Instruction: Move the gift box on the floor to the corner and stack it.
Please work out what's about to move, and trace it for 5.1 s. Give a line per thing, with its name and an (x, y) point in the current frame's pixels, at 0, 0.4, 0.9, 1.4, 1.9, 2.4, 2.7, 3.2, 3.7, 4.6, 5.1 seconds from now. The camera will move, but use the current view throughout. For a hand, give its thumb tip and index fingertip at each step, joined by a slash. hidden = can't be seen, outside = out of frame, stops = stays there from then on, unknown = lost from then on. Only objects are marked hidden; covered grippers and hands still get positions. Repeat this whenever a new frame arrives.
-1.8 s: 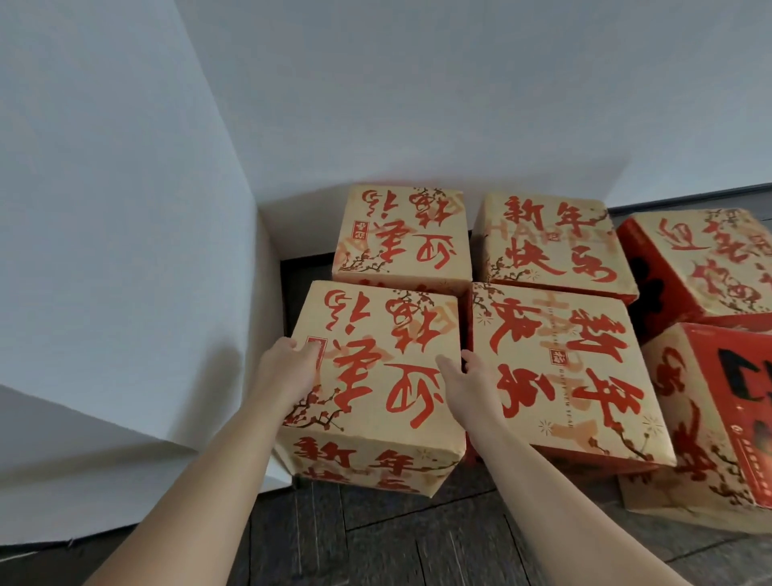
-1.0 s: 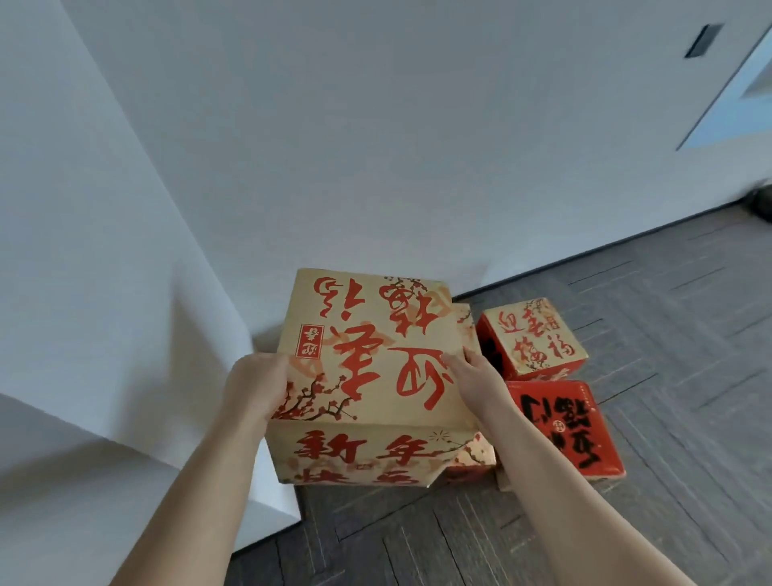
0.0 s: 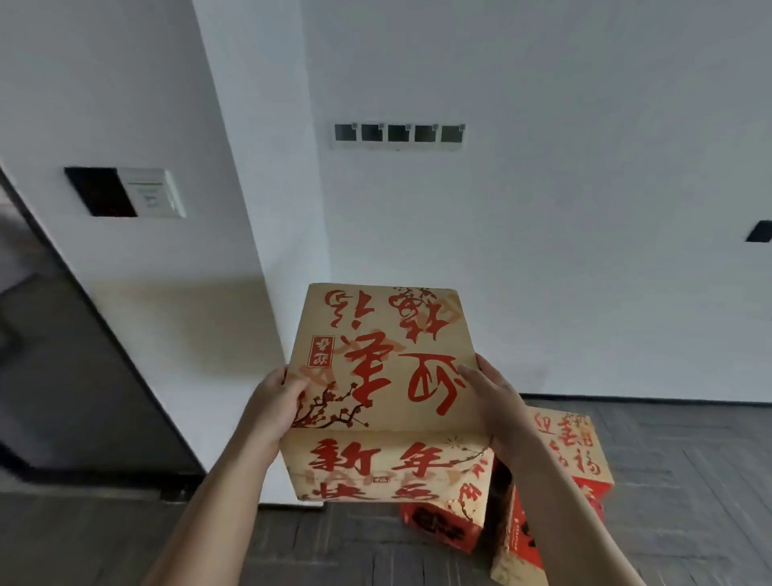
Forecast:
tan gift box with red calligraphy: (384, 387) (158, 474) outside hidden hidden hidden hidden hidden hidden hidden hidden
left hand: (315, 375)/(320, 376) (9, 535)/(34, 512) unknown
right hand: (460, 364)/(454, 356) (268, 403)/(267, 390) outside unknown

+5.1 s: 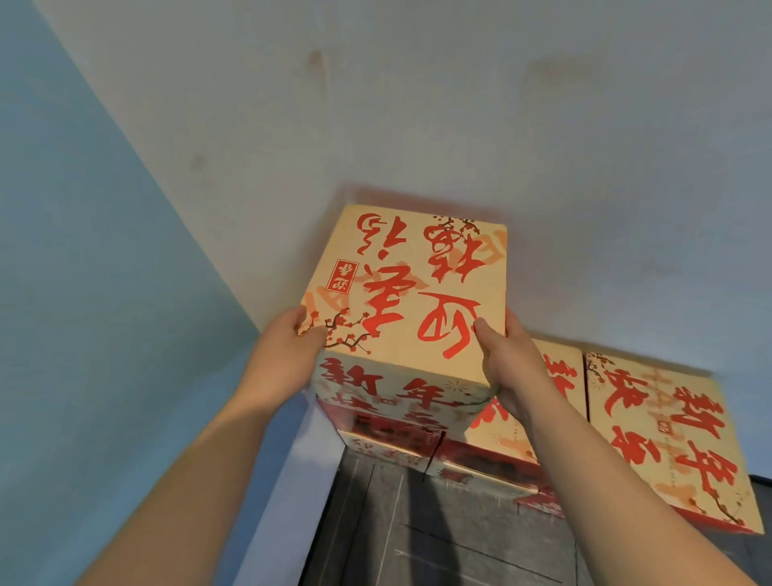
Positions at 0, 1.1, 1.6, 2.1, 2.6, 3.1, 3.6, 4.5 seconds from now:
tan gift box with red calligraphy: (408, 312) (391, 315) (388, 315) (388, 325) (388, 325) (388, 325) hidden hidden
left hand: (319, 324)/(327, 320) (332, 312)/(323, 299) (333, 316)/(324, 303) (385, 297)/(383, 289) (536, 146)/(542, 172) unknown
right hand: (477, 320)/(485, 306) (447, 325)/(461, 310) (445, 326)/(462, 312) (472, 311)/(487, 308) (727, 155)/(670, 167) unknown

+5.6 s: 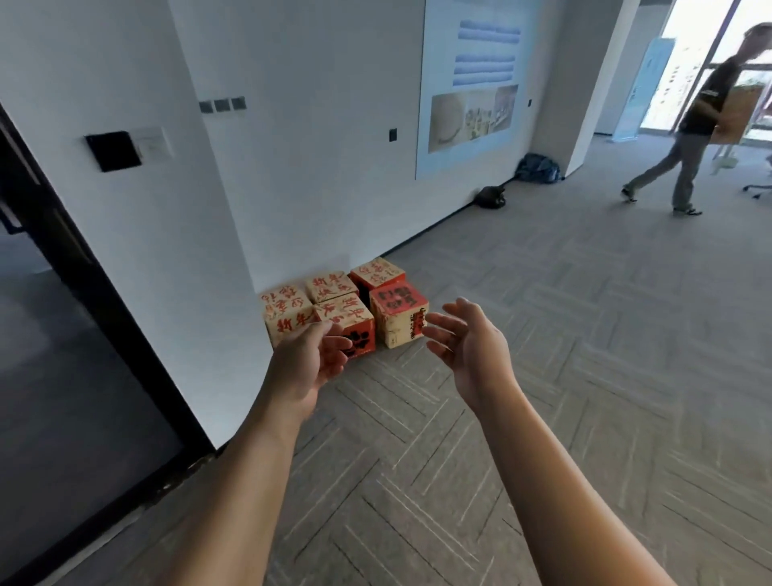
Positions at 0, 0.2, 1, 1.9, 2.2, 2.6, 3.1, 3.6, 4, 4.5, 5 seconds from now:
tan and red New Year gift box: (350, 326) (350, 326) (350, 326) (350, 326) (350, 326) (342, 325) (340, 322) (324, 229) (316, 190) (309, 200) (279, 231)
left hand: (327, 323)/(344, 331) (312, 277)/(325, 282) (338, 190)/(344, 196) (309, 206)/(315, 211) (318, 251)/(322, 254) (328, 302)/(331, 306) (327, 303)/(327, 308) (305, 198)/(308, 202) (295, 160)/(288, 163) (312, 163)/(308, 168) (306, 195)/(304, 199)
right hand: (455, 304)/(439, 309) (408, 259)/(398, 267) (390, 190)/(385, 194) (349, 199)/(346, 203) (353, 247)/(351, 251) (359, 293)/(362, 295) (359, 291)/(361, 295) (349, 193)/(349, 194) (344, 152)/(343, 154) (342, 157)/(338, 159) (317, 173)/(310, 175)

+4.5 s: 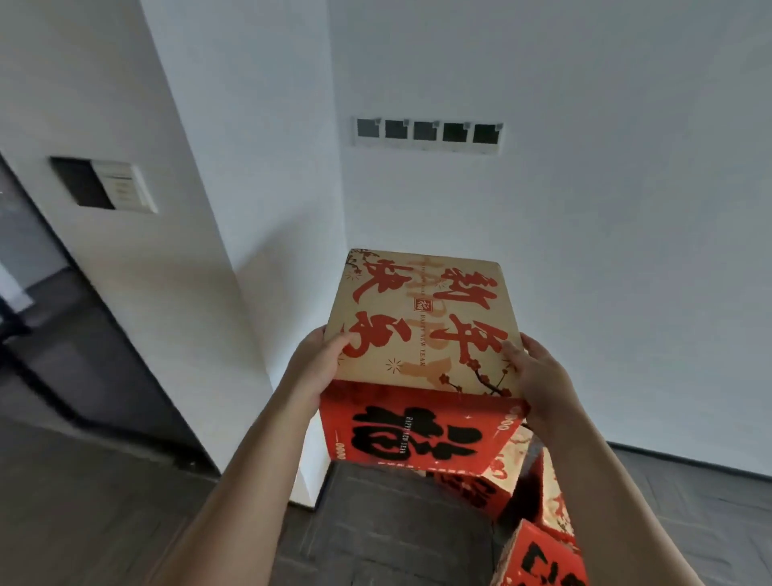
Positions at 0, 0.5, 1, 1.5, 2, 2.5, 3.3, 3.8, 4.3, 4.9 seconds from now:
tan and red New Year gift box: (420, 356) (207, 413) outside outside hidden hidden hidden hidden hidden hidden
left hand: (355, 331)/(354, 333) (3, 486)/(28, 478) unknown
right hand: (504, 341)/(502, 334) (273, 385)/(270, 374) outside outside unknown

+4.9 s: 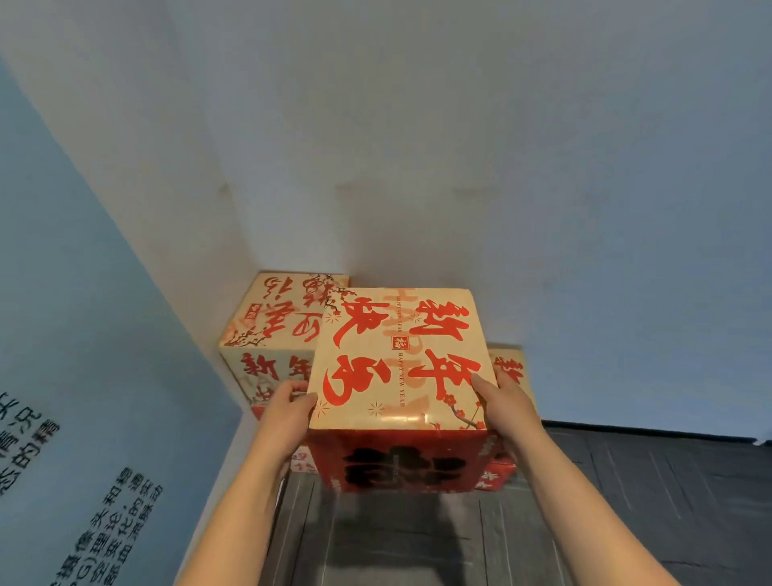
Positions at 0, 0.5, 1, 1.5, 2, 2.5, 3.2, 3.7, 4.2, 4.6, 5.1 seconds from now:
tan and red New Year gift box: (401, 381) (423, 344) (398, 333) (396, 335) (397, 336) (395, 338) (396, 340) stops
left hand: (316, 392)/(317, 390) (349, 326)/(348, 328) (338, 328)/(340, 326) (337, 332)/(337, 326) (335, 333)/(334, 326) (336, 342)/(337, 332) (367, 362)/(359, 333) (364, 365)/(358, 333) (369, 344)/(361, 332) (386, 301)/(394, 304) (582, 446)/(596, 455)
right hand: (473, 372)/(474, 367) (474, 329)/(474, 332) (443, 322)/(444, 321) (441, 326)/(442, 323) (439, 329)/(440, 327) (438, 337)/(440, 331) (440, 339)/(443, 334) (435, 335)/(449, 332) (445, 329)/(460, 323) (459, 301)/(471, 295) (733, 526)/(734, 505)

